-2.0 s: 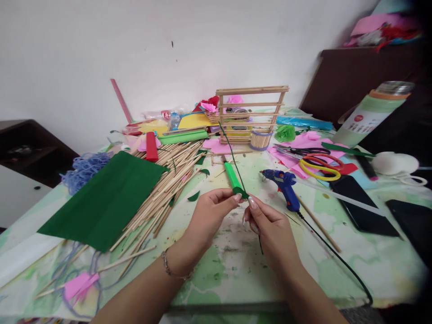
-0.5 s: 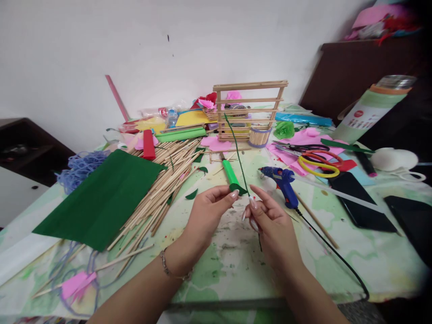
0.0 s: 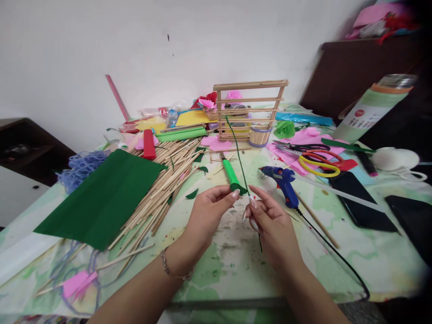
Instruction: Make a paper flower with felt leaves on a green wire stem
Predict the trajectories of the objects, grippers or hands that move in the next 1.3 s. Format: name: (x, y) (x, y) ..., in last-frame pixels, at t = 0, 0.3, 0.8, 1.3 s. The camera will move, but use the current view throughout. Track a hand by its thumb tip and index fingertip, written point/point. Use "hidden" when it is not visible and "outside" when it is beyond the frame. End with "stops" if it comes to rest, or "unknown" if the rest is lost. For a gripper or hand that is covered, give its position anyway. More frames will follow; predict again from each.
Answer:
green wire stem: (246, 184) (245, 185) (246, 207) (237, 223)
green felt leaf: (238, 188) (236, 186) (228, 228) (218, 239)
left hand: (243, 191)/(242, 192) (241, 190)/(240, 191) (224, 230)/(228, 231) (214, 260)/(213, 239)
right hand: (250, 198)/(247, 186) (250, 199)/(246, 187) (260, 226)/(259, 227) (249, 233)/(248, 233)

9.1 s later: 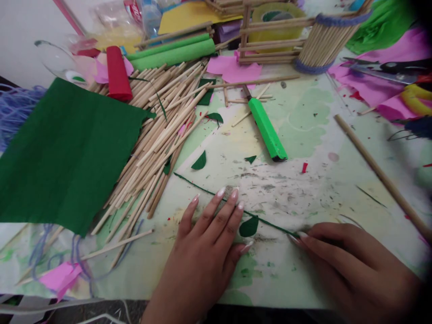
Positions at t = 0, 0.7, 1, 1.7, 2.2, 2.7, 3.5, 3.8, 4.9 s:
left hand: (246, 241)/(245, 209) (241, 239)/(244, 214) (247, 251)/(244, 216) (246, 244)/(246, 214) stops
right hand: (308, 245)/(300, 242) (305, 245)/(296, 231) (303, 244)/(295, 230) (313, 245)/(290, 226) (291, 228)/(277, 215) (272, 218)/(265, 210) (274, 221)/(265, 214) (274, 221)/(264, 217) (273, 220)/(263, 218)

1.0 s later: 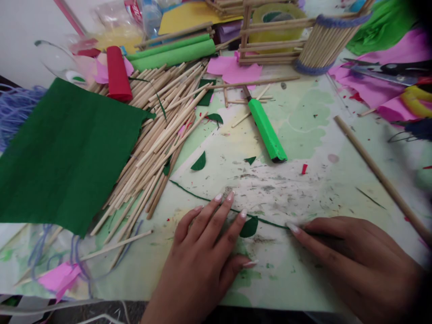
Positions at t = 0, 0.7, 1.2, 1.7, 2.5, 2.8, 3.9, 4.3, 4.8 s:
left hand: (247, 252)/(244, 217) (245, 246)/(245, 215) stops
right hand: (303, 246)/(295, 231) (312, 247)/(290, 228) (290, 229)/(277, 216) (272, 219)/(264, 211) (273, 223)/(264, 215) (273, 223)/(264, 218) stops

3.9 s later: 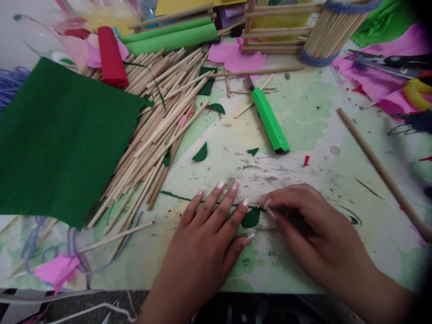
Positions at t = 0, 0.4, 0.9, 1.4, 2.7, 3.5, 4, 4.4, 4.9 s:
green wire stem: (259, 208) (259, 209) (259, 208) (262, 212) (262, 212) (262, 212) (262, 212) (266, 214) (324, 246)
green felt leaf: (250, 218) (250, 218) (250, 218) (250, 218) (250, 218) (250, 218) (250, 218) (254, 214) (282, 203)
right hand: (276, 212)/(266, 209) (277, 212)/(268, 211) (277, 214)/(268, 210) (290, 212)/(287, 199) unknown

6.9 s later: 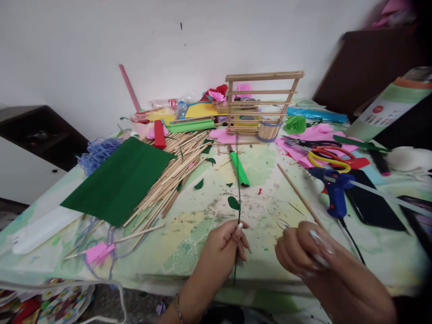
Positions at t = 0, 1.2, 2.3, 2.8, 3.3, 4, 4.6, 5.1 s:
green wire stem: (240, 214) (238, 225) (238, 225) (238, 225) (238, 225) (240, 225) stops
green felt leaf: (234, 203) (239, 216) stops
green felt leaf: (199, 184) (199, 184) (199, 184) (206, 185) (260, 234) (259, 227) (248, 223) (259, 228)
left hand: (242, 225)/(249, 233) (270, 308)/(272, 297) (187, 182)/(186, 178) (203, 182)/(202, 189) (249, 230)/(249, 234) (229, 235)/(228, 228) (231, 233)/(234, 232) (235, 238)/(239, 230)
right hand: (323, 238)/(320, 269) (262, 289)/(262, 292) (312, 268)/(308, 258) (285, 282)/(274, 281) (254, 245)/(254, 224) (266, 223)/(270, 240) (253, 220)/(256, 232) (267, 227)/(261, 225)

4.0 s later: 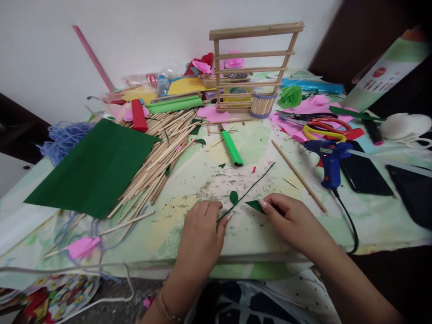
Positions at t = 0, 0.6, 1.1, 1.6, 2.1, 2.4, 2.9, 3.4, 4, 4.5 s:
green wire stem: (235, 205) (236, 204) (238, 205) (241, 208) (244, 205) (244, 205) (247, 208) stops
green felt leaf: (234, 197) (234, 196) (236, 197) (239, 199) (240, 198) (240, 198) (242, 200) (241, 200) (242, 200) (246, 203)
green felt leaf: (254, 205) (243, 202) (254, 205) (249, 203) (252, 202) (250, 203) (254, 206) stops
left hand: (224, 215)/(223, 209) (226, 213)/(229, 213) (231, 218)/(234, 210) (231, 220)/(236, 215) (240, 221)/(243, 207) (240, 221)/(243, 209) (240, 223)/(244, 210) (241, 223)/(244, 212) (238, 223)/(241, 212) (235, 218)/(238, 210)
right hand: (262, 201)/(266, 217) (248, 199)/(251, 210) (262, 205)/(256, 203) (256, 208)/(247, 209) (257, 208)/(249, 209) (275, 207)/(266, 197) (265, 226)/(256, 214) (265, 231)/(252, 218) (265, 231)/(254, 219) (267, 230)/(256, 214)

